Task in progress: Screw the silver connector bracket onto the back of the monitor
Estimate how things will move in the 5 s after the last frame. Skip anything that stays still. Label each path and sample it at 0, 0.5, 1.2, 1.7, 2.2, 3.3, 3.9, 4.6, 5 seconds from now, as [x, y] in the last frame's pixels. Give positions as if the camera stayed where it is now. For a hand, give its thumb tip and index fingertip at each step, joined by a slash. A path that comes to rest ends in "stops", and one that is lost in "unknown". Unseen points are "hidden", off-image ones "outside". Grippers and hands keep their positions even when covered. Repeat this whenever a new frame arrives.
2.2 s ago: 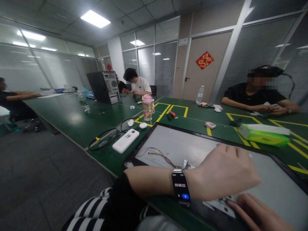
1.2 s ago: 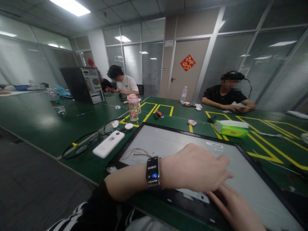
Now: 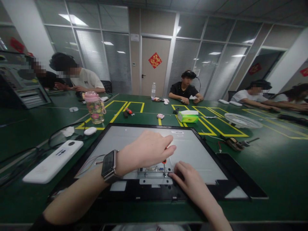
left hand: [173, 146]/[165, 149] [171, 153]/[169, 152] [175, 154]/[170, 151] [174, 152]/[170, 150] [172, 152]/[173, 150] [175, 153]/[173, 153] [179, 156]/[173, 151] [171, 152]/[172, 148] [172, 156]/[174, 153]

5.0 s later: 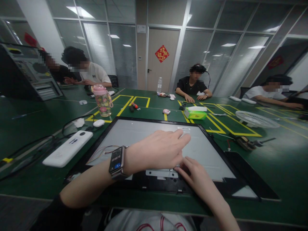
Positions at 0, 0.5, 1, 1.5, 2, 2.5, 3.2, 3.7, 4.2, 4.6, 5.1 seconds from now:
orange and black screwdriver: hidden [177, 147] [171, 149] [171, 149] [172, 150] [172, 152] [171, 150] [171, 148] [171, 152] [170, 151] [173, 152]
left hand: [179, 150]/[181, 147] [182, 142]/[181, 143] [173, 138]/[178, 134] [171, 140]/[177, 132] [170, 139]/[180, 134] [174, 142]/[179, 137] [174, 144]/[178, 135] [170, 139]/[178, 132] [175, 143]/[178, 137] [174, 142]/[177, 135] [173, 142]/[180, 135]

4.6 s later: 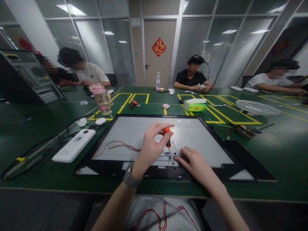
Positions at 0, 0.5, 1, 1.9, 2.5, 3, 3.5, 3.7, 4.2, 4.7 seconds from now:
left hand: [171, 132]/[174, 126] [170, 133]/[176, 125] [173, 134]/[176, 125] [172, 135]/[180, 125] [175, 136]/[178, 129] [170, 133]/[178, 123] [176, 137]/[177, 127] [172, 134]/[181, 123] [173, 135]/[179, 126] [177, 137]/[177, 131]

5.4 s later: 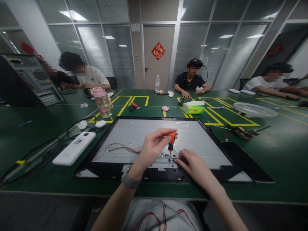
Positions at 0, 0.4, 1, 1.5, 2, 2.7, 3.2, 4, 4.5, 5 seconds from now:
left hand: [171, 137]/[178, 131] [169, 135]/[172, 129] [165, 133]/[172, 128] [170, 138]/[175, 132] [171, 138]/[172, 132] [165, 133]/[170, 126] [167, 133]/[169, 127] [166, 135]/[172, 130] [169, 136]/[172, 134] [166, 134]/[173, 133]

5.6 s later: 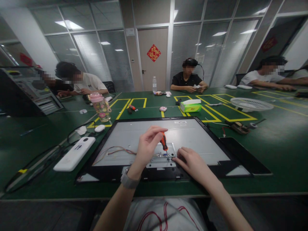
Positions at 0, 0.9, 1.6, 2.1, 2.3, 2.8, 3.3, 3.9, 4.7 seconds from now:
left hand: [162, 133]/[166, 132] [160, 132]/[166, 136] [161, 132]/[168, 133] [168, 138]/[167, 133] [161, 132]/[168, 126] [167, 136]/[167, 129] [162, 133]/[167, 129] stops

